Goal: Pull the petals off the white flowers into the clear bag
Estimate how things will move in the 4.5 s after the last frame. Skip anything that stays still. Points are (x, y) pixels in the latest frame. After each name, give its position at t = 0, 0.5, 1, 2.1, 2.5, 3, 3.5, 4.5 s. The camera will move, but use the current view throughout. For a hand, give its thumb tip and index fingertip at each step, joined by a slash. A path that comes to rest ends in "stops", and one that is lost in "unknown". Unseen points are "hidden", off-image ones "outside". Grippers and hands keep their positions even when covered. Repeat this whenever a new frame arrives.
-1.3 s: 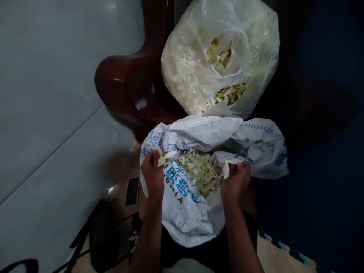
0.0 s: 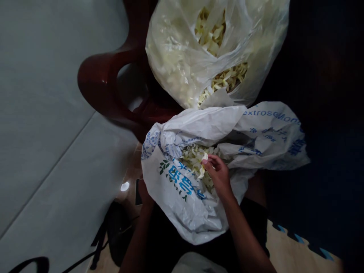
white flower petal cluster: (203, 165) (202, 162) (196, 168) (199, 172) (199, 172) (197, 170) (201, 168) (200, 175)
right hand: (204, 161)/(206, 157) (204, 157)/(206, 152) (197, 167)/(194, 162) (199, 172)/(200, 167) (197, 172)/(199, 169) (199, 169)/(199, 167) (215, 165)/(210, 162) (201, 172)/(201, 171)

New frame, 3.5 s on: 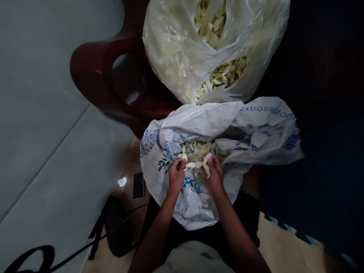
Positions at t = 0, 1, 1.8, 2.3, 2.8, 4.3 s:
white flower petal cluster: (197, 163) (196, 170) (195, 166) (194, 168) (183, 163) (199, 171)
left hand: (185, 161)/(187, 161) (195, 170)/(198, 165) (193, 167)/(197, 165) (193, 167)/(195, 164) (177, 162)/(178, 159) (195, 171)/(199, 165)
right hand: (211, 160)/(206, 157) (197, 166)/(197, 165) (196, 167)/(196, 166) (197, 166)/(195, 166) (215, 164)/(216, 157) (199, 168)/(199, 169)

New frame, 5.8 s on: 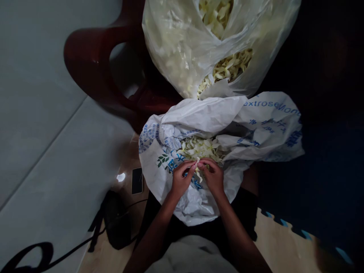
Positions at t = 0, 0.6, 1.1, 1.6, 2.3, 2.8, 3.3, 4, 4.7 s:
white flower petal cluster: (198, 167) (193, 162) (198, 165) (224, 160) (197, 166) (197, 165) (221, 167) hidden hidden
left hand: (196, 168)/(198, 163) (189, 166)/(190, 159) (196, 168)/(197, 161) (172, 159)/(173, 155) (195, 167)/(197, 162) (195, 166)/(197, 162) (173, 158)/(175, 154) (197, 171)/(202, 163) (195, 168)/(200, 163)
right hand: (199, 164)/(198, 164) (198, 166)/(198, 164) (200, 164)/(198, 164) (223, 164)/(222, 160) (199, 166)/(198, 164) (199, 165)/(198, 164) (219, 165)/(216, 164) unknown

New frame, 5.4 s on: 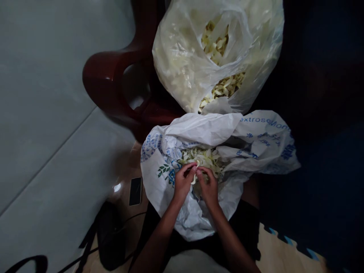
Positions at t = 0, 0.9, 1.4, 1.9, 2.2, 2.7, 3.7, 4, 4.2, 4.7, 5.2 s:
white flower petal cluster: (196, 171) (201, 164) (203, 164) (201, 164) (199, 164) (205, 158) (201, 160) (205, 161) (205, 161) (202, 162) (201, 162)
left hand: (195, 169)/(197, 164) (201, 162)/(200, 155) (202, 162)/(203, 156) (200, 160)/(201, 154) (201, 160)/(199, 155) (195, 157)/(193, 155) (200, 158)/(203, 154) (202, 160)/(206, 155) (203, 160)/(205, 155) (203, 160)/(202, 159) (200, 161)/(198, 158)
right hand: (199, 173)/(198, 169) (203, 159)/(202, 156) (205, 163)/(205, 158) (205, 161)/(203, 158) (205, 160)/(202, 160) (226, 156)/(224, 156) (206, 158)/(206, 156) (206, 159)/(207, 154) (208, 158)/(208, 155) (210, 158)/(205, 159) (206, 160)/(204, 158)

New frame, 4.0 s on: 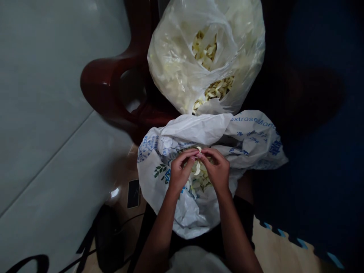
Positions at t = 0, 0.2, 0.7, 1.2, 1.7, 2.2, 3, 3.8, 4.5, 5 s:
left hand: (196, 158)/(199, 153) (197, 158)/(199, 153) (197, 158)/(196, 157) (194, 158)/(192, 155) (197, 160)/(198, 156) (197, 160)/(199, 156) (176, 155)/(175, 151) (190, 159)/(182, 159) (197, 158)/(198, 155) (198, 159)/(201, 153)
right hand: (200, 156)/(200, 152) (202, 156)/(201, 153) (203, 155)/(199, 157) (200, 157)/(198, 156) (201, 157)/(201, 154) (202, 158)/(201, 155) (231, 151)/(228, 152) (205, 157)/(203, 158) (199, 158)/(199, 156) (202, 159)/(202, 156)

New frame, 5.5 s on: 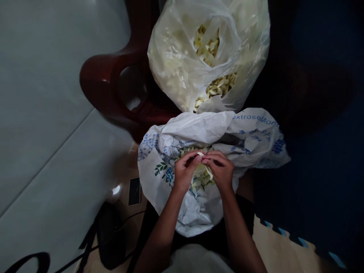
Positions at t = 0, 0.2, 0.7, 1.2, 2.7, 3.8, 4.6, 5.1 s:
white flower petal cluster: (202, 159) (202, 159) (201, 151) (193, 154) (200, 159) (195, 156) (197, 157) (196, 158)
left hand: (200, 157)/(202, 154) (200, 157)/(201, 153) (178, 151)/(177, 149) (192, 154)/(192, 151) (201, 160)/(201, 156) (194, 155)/(193, 149) (196, 156)/(196, 153) (196, 157)/(196, 154)
right hand: (204, 159)/(203, 157) (204, 159)/(202, 157) (226, 151)/(222, 150) (200, 160)/(198, 158) (205, 157)/(203, 157) (200, 158)/(197, 154) (201, 156)/(199, 155) (201, 157)/(199, 156)

